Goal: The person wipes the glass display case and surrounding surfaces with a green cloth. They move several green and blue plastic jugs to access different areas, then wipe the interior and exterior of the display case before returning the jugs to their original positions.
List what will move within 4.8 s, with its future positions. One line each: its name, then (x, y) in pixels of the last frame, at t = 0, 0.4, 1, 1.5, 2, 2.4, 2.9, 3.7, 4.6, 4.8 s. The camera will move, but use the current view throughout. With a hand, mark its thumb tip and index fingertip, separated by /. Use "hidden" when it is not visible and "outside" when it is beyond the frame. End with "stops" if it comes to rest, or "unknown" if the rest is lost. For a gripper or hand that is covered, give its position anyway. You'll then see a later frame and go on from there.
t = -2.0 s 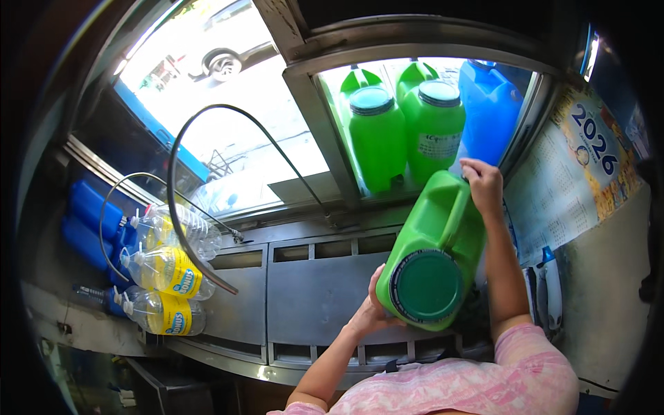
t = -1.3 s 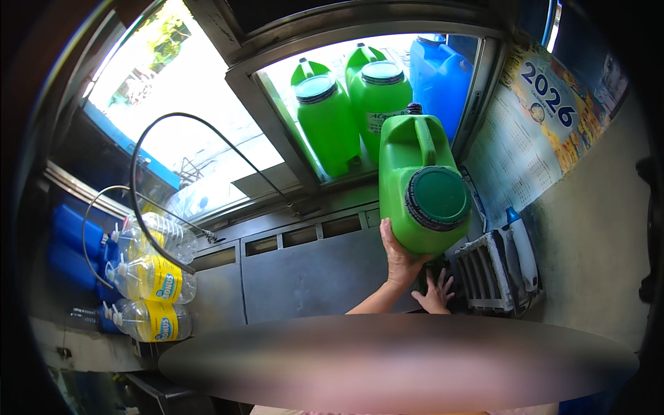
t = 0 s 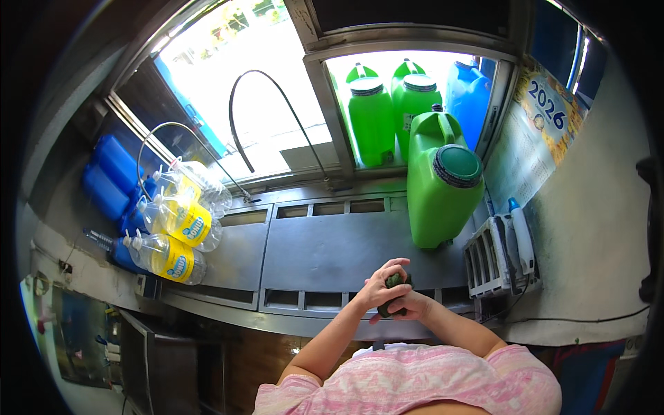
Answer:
dark green cloth: (394, 294) (353, 281) (362, 283) (403, 334) (448, 412) outside outside (540, 377) (506, 394) (482, 408)
left hand: (407, 290)/(403, 278) (354, 265)/(349, 274) (353, 273)/(360, 276) (388, 313)/(392, 311) outside outside outside/(521, 411) (552, 396)/(560, 387) (542, 392)/(536, 391) (520, 402)/(512, 408)
right hand: (390, 308)/(377, 295) (339, 299)/(346, 295) (353, 295)/(361, 282) (418, 361)/(427, 355) outside/(469, 410) outside outside (556, 394)/(567, 384) (540, 322)/(543, 306) (540, 324)/(542, 308)

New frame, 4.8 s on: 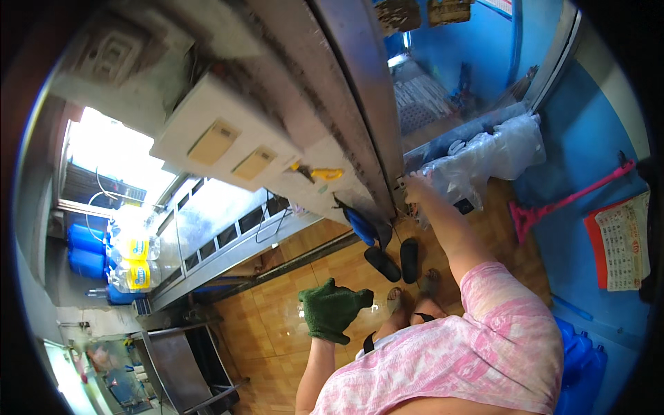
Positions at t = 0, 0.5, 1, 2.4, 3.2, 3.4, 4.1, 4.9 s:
dark green cloth: (332, 309) (309, 314) (320, 312) (372, 293) (419, 189) (412, 178) (386, 137) (346, 115)
metal-framed glass door: (462, 88) (496, 154) (553, 188) (574, 207) (578, 207) (577, 210) (577, 177) (567, 157)
left hand: (363, 299)/(351, 307) (333, 302)/(326, 309) (344, 310)/(343, 314) (396, 293)/(392, 289) (418, 172)/(428, 172) (413, 161)/(422, 164) (375, 126)/(393, 122) (330, 109)/(344, 102)
right hand: (410, 199)/(406, 181) (452, 249)/(452, 230) (466, 234)/(501, 222) (518, 288)/(540, 266) (561, 318)/(563, 318) (568, 317)/(569, 317) (518, 210)/(530, 196) (504, 181)/(510, 174)

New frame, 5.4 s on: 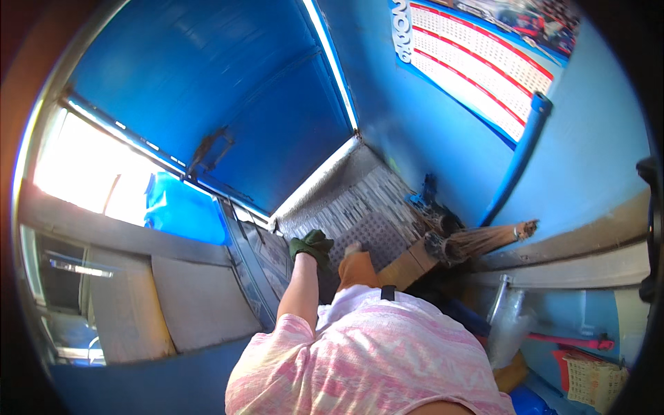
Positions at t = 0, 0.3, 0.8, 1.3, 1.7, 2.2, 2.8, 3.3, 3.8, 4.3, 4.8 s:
dark green cloth: (311, 248) (305, 211) (265, 206) (255, 209) (257, 248) (281, 276) (242, 275) (231, 296) (233, 299) (237, 302) (227, 288)
blue metal door: (228, 93) (228, 93) (228, 93) (228, 93) (228, 93) (222, 112) (243, 103) (227, 130) (292, 120) (256, 135) (194, 107)
left hand: (300, 234)/(310, 234) (299, 197)/(314, 193) (263, 193)/(268, 192) (246, 198)/(257, 192) (245, 245)/(249, 235) (269, 279)/(264, 259) (227, 267)/(237, 264) (223, 274)/(232, 275) (221, 286)/(231, 285) (225, 293)/(234, 287) (219, 277)/(228, 273)
right hand: (464, 319)/(473, 308) (439, 295)/(448, 285) (401, 261)/(408, 253) (384, 207)/(385, 202) (256, 161)/(245, 158) (239, 172)/(225, 166) (248, 170)/(236, 166) (282, 239)/(279, 233) (315, 230)/(317, 224) (358, 237)/(358, 231) (378, 217)/(384, 219)

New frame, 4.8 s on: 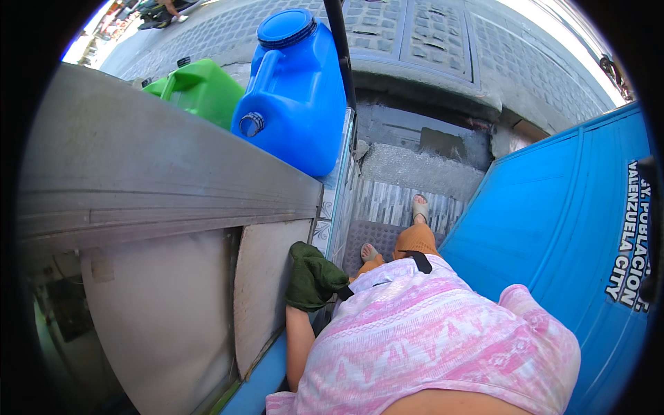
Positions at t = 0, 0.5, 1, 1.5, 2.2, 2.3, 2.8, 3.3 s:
dark green cloth: (313, 277) (432, 140) (436, 74) (407, 38) (298, 23) (291, 26) (217, 49) (154, 71)
left hand: (312, 259)/(322, 251) (443, 150)/(441, 136) outside outside outside outside outside (139, 118)/(137, 138)
right hand: (467, 295)/(466, 295) (447, 125)/(430, 133) (438, 60)/(422, 64) (397, 31)/(393, 37) (295, 29)/(287, 34) (288, 34)/(275, 40) (204, 46)/(197, 58) (149, 66)/(145, 79)

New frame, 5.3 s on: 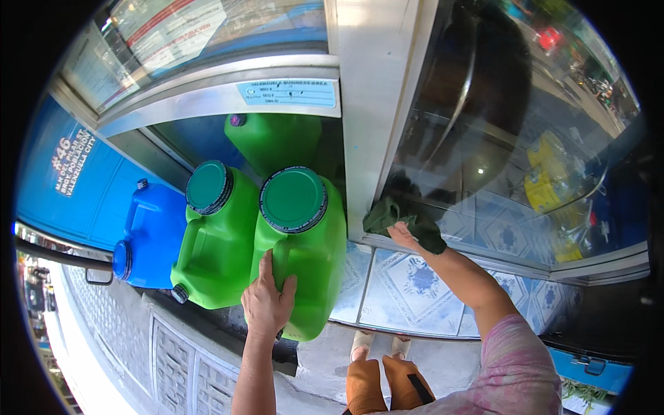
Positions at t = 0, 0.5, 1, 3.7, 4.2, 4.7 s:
dark green cloth: (403, 221) (457, 167) hidden hidden (505, 264) hidden
left hand: (290, 278)/(266, 251) (292, 275)/(269, 250) (291, 277)/(265, 251) (348, 295)/(333, 280) (394, 384)/(376, 368) (413, 354)/(398, 340)
right hand: (385, 218)/(387, 214) (436, 190)/(420, 182) unknown

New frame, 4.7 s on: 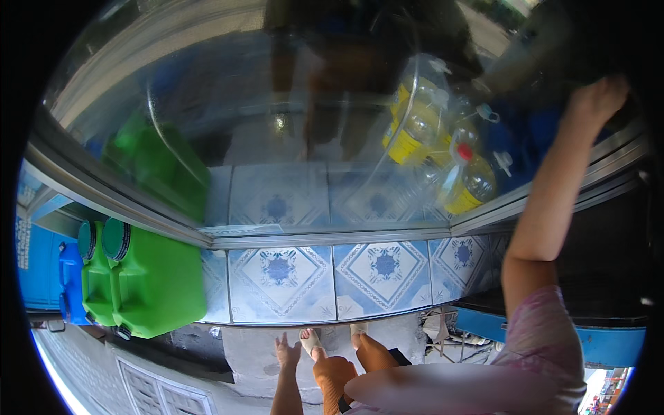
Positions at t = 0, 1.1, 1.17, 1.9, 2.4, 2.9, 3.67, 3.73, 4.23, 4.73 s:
dark green cloth: (591, 67) hidden hidden (444, 229) (610, 138) (481, 218) (593, 149) (605, 139) (428, 207) (545, 129)
left hand: (300, 345)/(283, 333) (292, 325)/(283, 315) (294, 328)/(286, 318) (290, 354)/(279, 346) (294, 359)/(283, 351) (283, 357)/(273, 348) (280, 355)/(271, 347) (280, 353)/(271, 345) (264, 371)/(256, 364) (267, 353)/(260, 345)

